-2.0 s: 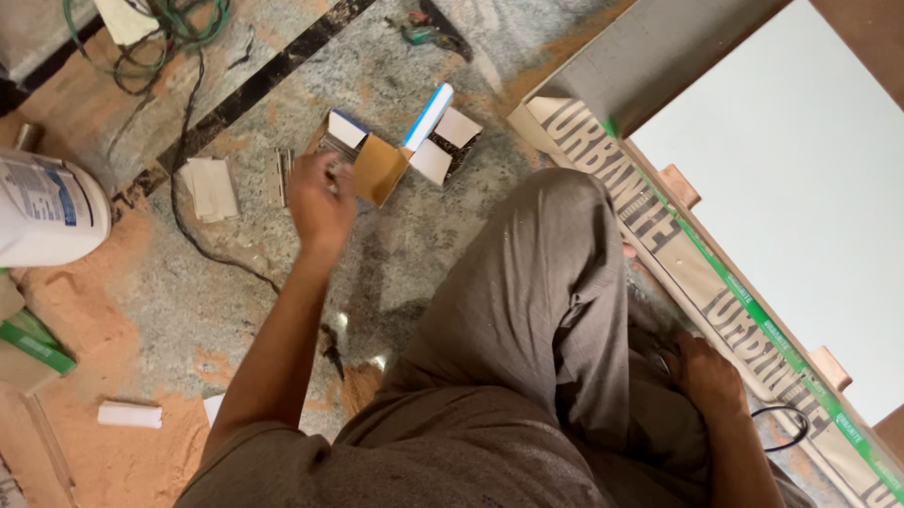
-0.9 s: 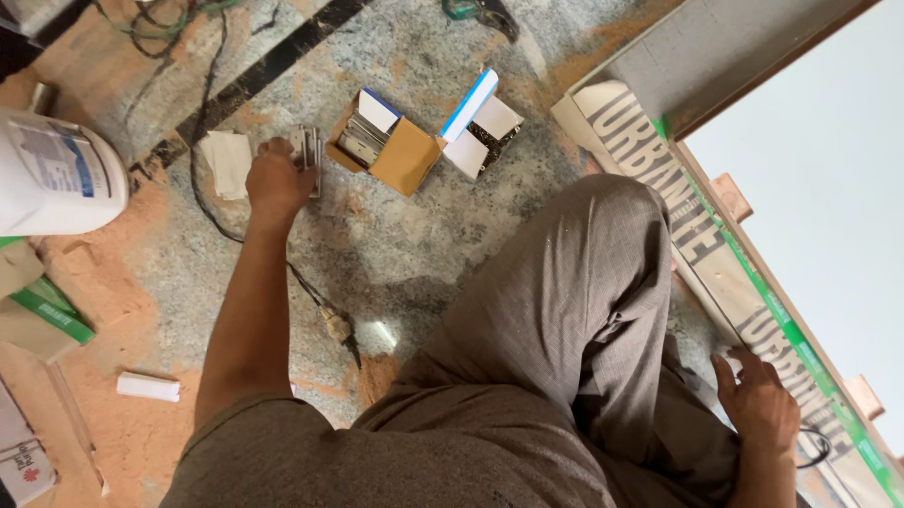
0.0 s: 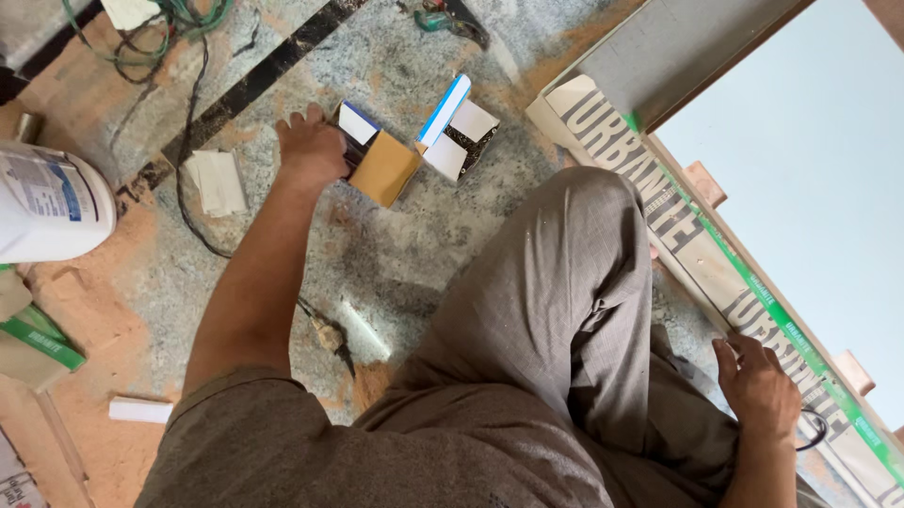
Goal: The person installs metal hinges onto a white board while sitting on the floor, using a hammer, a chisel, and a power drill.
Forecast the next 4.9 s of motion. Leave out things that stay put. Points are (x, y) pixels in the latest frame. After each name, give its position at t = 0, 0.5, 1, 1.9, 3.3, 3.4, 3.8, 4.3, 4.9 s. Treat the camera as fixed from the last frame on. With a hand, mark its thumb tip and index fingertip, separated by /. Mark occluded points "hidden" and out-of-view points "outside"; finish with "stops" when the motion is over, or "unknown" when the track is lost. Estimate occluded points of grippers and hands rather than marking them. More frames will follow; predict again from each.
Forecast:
steel butt hinge: hidden (321, 140) (618, 278) (771, 395) (754, 381) (744, 383) (732, 364) (746, 381) (702, 392)
blue cardboard hinge box with brown flap: (367, 152) (353, 171) (381, 180) stops
clear plastic wrapper: hidden (321, 140) (630, 274) (775, 396) (755, 367) (745, 375) (733, 354) (747, 379) (705, 391)
left hand: (338, 169)/(334, 149) (307, 147)/(308, 145) (602, 272)/(604, 253) (775, 403)/(771, 396) (719, 330)/(727, 327) (723, 362)/(733, 337) (710, 326)/(723, 319) (740, 405)/(749, 360) (714, 385)/(698, 366)
right hand: (715, 343)/(733, 340) (720, 338)/(735, 337) (743, 357)/(702, 319) (810, 423)/(785, 362) (746, 412)/(789, 404) (742, 412)/(787, 405) (724, 386)/(756, 376) (767, 399)/(781, 389) (748, 374)/(712, 364)

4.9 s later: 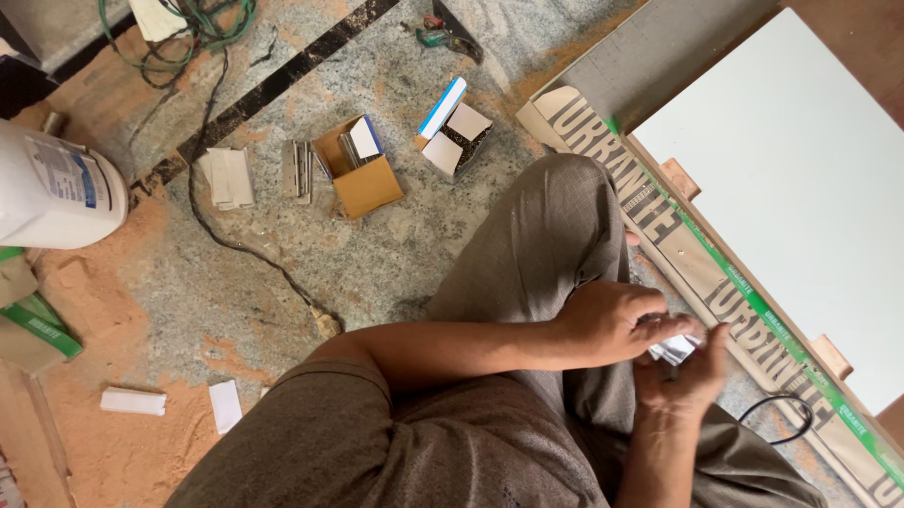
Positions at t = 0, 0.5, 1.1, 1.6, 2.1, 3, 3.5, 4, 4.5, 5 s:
steel butt hinge: (674, 347) (661, 357) (646, 369) (647, 358) (660, 362) (656, 346) (717, 319) (754, 360) (793, 406) (849, 404)
clear plastic wrapper: (677, 346) hidden hidden (679, 322) (426, 268) hidden hidden hidden hidden hidden
left hand: (680, 332)/(667, 319) (682, 327)/(679, 316) (689, 332)/(685, 331) (668, 303)/(672, 308) (432, 273)/(428, 272) (412, 202)/(378, 179) (553, 193)/(529, 148) (669, 304)/(676, 262) (881, 378)/(879, 355) (830, 371)/(822, 364)
right hand: (719, 332)/(684, 324) (689, 327)/(672, 315) (701, 340)/(667, 314) (682, 337)/(662, 318) (700, 353)/(678, 346) (678, 341)/(668, 326) (713, 329)/(732, 316) (733, 360)/(750, 345) (814, 412)/(832, 401) (851, 415)/(857, 417)

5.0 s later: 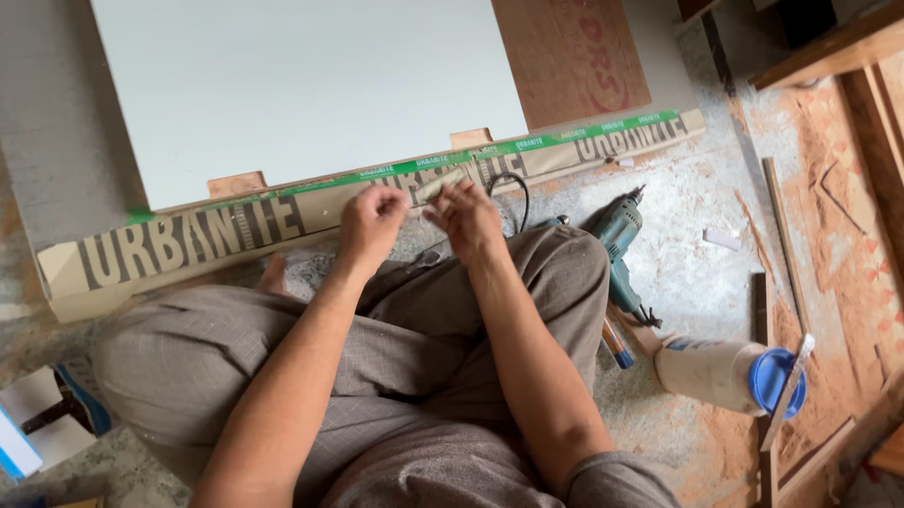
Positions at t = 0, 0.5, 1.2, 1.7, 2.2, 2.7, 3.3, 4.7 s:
steel butt hinge: (444, 186) (469, 147) (466, 135) (463, 135) (464, 133) (464, 138) (474, 132) (468, 130)
left hand: (405, 201)/(403, 199) (391, 194)/(377, 187) (401, 203)/(390, 200) (402, 205)/(388, 202) (403, 207)/(390, 204) stops
right hand: (452, 188)/(455, 185) (467, 152)/(481, 149) (467, 137)/(467, 142) (472, 130)/(468, 141) (469, 129)/(467, 142) (468, 134)/(466, 148) (454, 133)/(455, 151) (462, 131)/(460, 144)

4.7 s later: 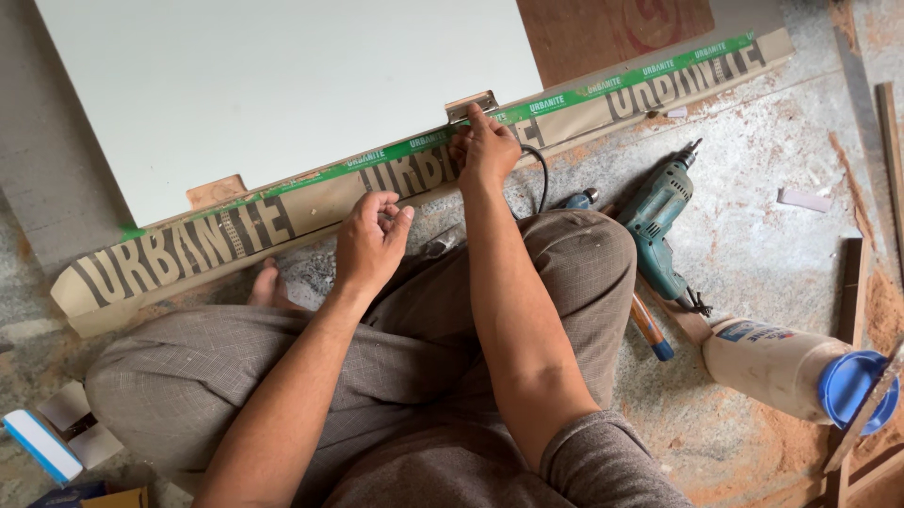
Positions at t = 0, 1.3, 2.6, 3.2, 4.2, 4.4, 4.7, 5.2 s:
steel butt hinge: (472, 109) (475, 158) (443, 154) stops
flat wooden glue stick: (866, 408) (866, 408) (866, 408) (866, 408) (866, 408) (866, 408) (866, 408) outside
left hand: (410, 210)/(395, 200) (411, 208)/(393, 197) (296, 215)/(287, 200) (302, 213)/(304, 204) (337, 199)/(352, 199) (371, 207)/(394, 203) (354, 201)/(361, 219) (389, 213)/(374, 223)
right hand: (475, 103)/(473, 117) (472, 151)/(486, 154) (275, 228)/(268, 183) (251, 234)/(261, 184) (268, 261)/(264, 245) (412, 261)/(413, 258) (679, 324)/(700, 331) (828, 428)/outside

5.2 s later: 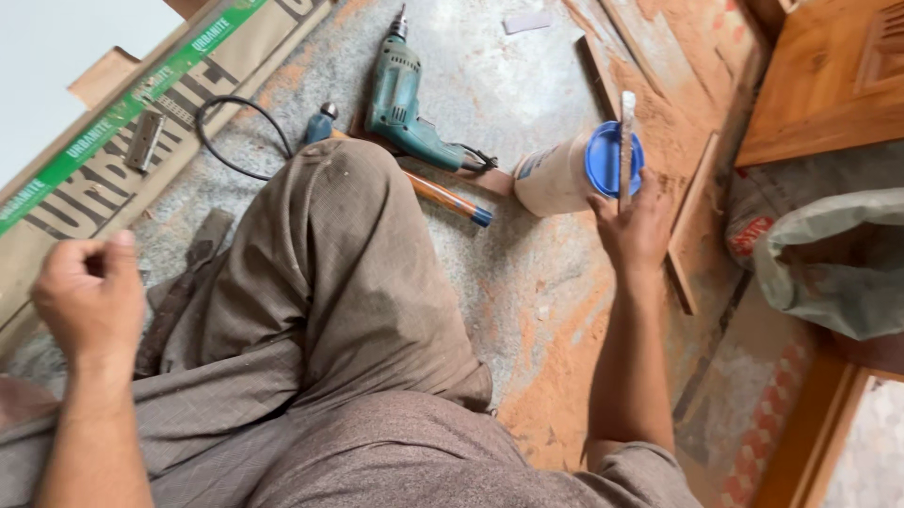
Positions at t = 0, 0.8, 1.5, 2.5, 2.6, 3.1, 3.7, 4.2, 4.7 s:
round blue plastic lid: (614, 159) (524, 148) (306, 255) (288, 281) (270, 285) outside outside outside outside
flat wooden glue stick: (626, 152) (594, 136) (610, 183) (630, 214) (636, 225) (301, 102) (91, 103) (57, 113) (63, 107)
left hand: (118, 251)/(110, 270) (380, 240)/(348, 181) (277, 266)/(312, 190) (240, 308)/(303, 218) (210, 318)/(274, 220) outside outside outside outside
right hand: (594, 200)/(641, 173) (552, 204)/(546, 199) (637, 198)/(637, 194) (662, 251)/(651, 247) (675, 261)/(662, 258) (403, 147)/(394, 133) (187, 99)/(195, 86) (179, 115)/(182, 95) (182, 118)/(176, 97)

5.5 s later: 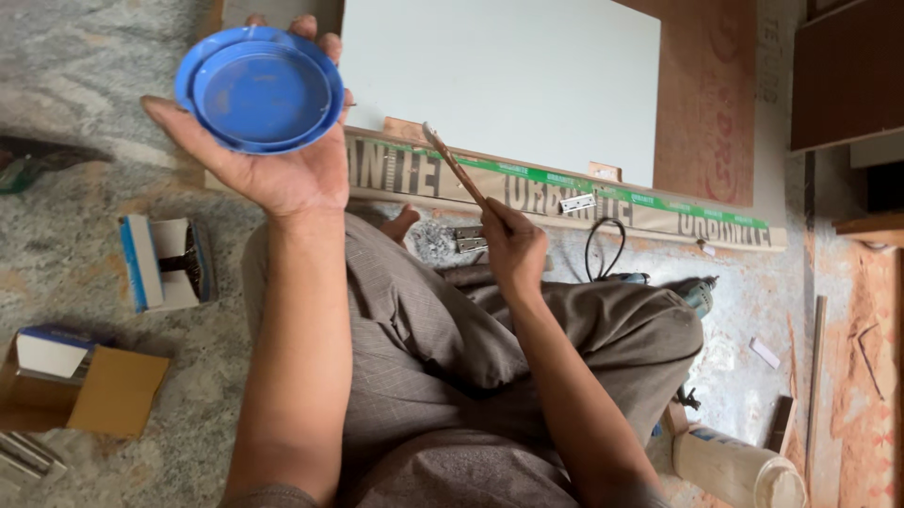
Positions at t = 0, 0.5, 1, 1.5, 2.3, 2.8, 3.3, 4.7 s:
flat wooden glue stick: (459, 172) (429, 178) (429, 174) (402, 165) (423, 180) (397, 165) (420, 171) (426, 165)
left hand: (155, 122)/(266, 43) (159, 129)/(246, 40) (160, 130)/(237, 43) (163, 129)/(233, 47) (161, 131)/(236, 44) (163, 127)/(230, 47) (157, 129)/(228, 55) (169, 130)/(243, 41)
right hand: (488, 212)/(490, 198) (449, 221)/(447, 200) (448, 219)/(445, 199) (421, 221)/(415, 201) (426, 229)/(425, 198) (405, 224)/(403, 193) (431, 231)/(429, 204) (434, 231)/(435, 205)

